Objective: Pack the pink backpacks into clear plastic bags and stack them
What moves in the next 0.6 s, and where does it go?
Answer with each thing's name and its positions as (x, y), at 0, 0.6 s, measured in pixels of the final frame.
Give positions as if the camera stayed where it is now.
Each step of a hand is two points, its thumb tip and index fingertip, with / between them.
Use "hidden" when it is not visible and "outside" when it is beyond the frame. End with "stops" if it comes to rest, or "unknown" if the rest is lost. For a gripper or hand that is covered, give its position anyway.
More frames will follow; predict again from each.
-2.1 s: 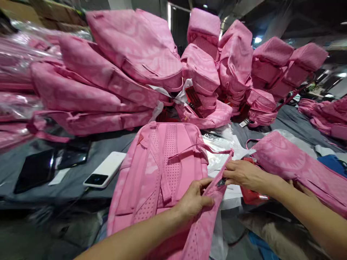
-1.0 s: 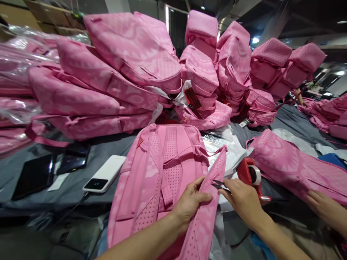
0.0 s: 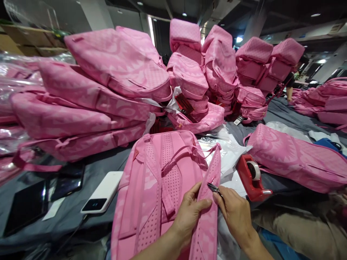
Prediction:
black thread snips: (215, 189) (225, 187)
right hand: (216, 193)/(215, 194) (226, 189)/(225, 197)

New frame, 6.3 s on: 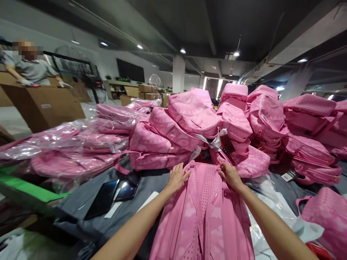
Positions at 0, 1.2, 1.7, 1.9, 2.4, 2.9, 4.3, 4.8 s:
pink backpack: (203, 215) (207, 244) (206, 236) (205, 227) (199, 220) (205, 227) (196, 250) (200, 243)
left hand: (190, 172)/(187, 166) (215, 195)/(211, 178) (217, 213)/(211, 194) (218, 208)/(214, 190) (218, 208)/(213, 191) (210, 191)/(210, 183) (200, 251)/(204, 223) (210, 223)/(208, 199)
right hand: (219, 171)/(219, 166) (215, 184)/(218, 184) (222, 179)/(221, 174) (220, 179)/(221, 174) (187, 174)/(188, 171) (196, 188)/(194, 181) (187, 253)/(186, 251) unknown

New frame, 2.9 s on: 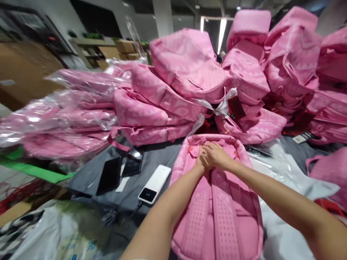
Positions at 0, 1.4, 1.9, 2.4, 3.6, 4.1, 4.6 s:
pink backpack: (216, 196) (209, 218) (212, 210) (211, 199) (207, 217) (207, 196) (207, 196)
clear plastic bag: hidden hidden hidden (271, 182) (242, 187) (227, 166) (231, 134)
left hand: (217, 160)/(217, 152) (211, 210)/(214, 189) (219, 189)/(216, 168) (217, 189)/(215, 169) (214, 150)/(216, 151) (205, 144)/(205, 143) (202, 122)/(200, 124)
right hand: (203, 159)/(200, 152) (200, 222)/(198, 219) unknown

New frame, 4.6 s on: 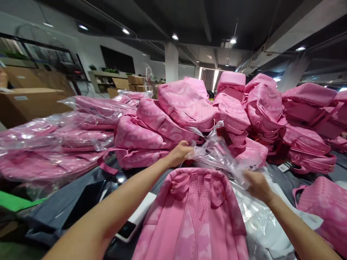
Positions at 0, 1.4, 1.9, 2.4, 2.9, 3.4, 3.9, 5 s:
pink backpack: (194, 220) hidden hidden (191, 219) (186, 226) stops
clear plastic bag: (218, 157) hidden hidden (187, 218) (173, 246) stops

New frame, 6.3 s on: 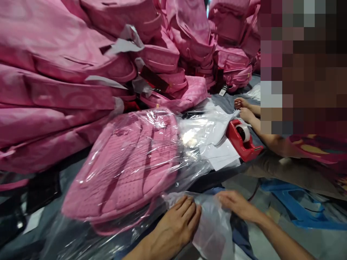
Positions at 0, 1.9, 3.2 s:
pink backpack: (125, 168) (132, 174) (137, 155)
clear plastic bag: (122, 181) (131, 192) (141, 168)
white tissue wrapper: (209, 220) (147, 236) hidden
left hand: (199, 217)/(205, 209) (124, 199)/(126, 179) (166, 182)/(159, 167)
right hand: (223, 193)/(218, 195) (165, 184)/(177, 189) (181, 162)/(182, 149)

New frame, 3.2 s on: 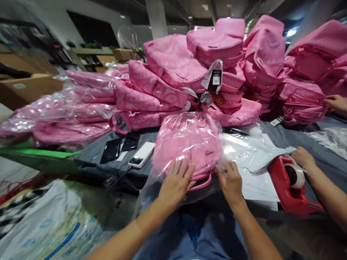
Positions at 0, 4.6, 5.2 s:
clear plastic bag: (185, 159) (182, 168) (185, 171)
right hand: (220, 170)/(222, 160) (253, 190)/(255, 195) (257, 199)/(260, 196)

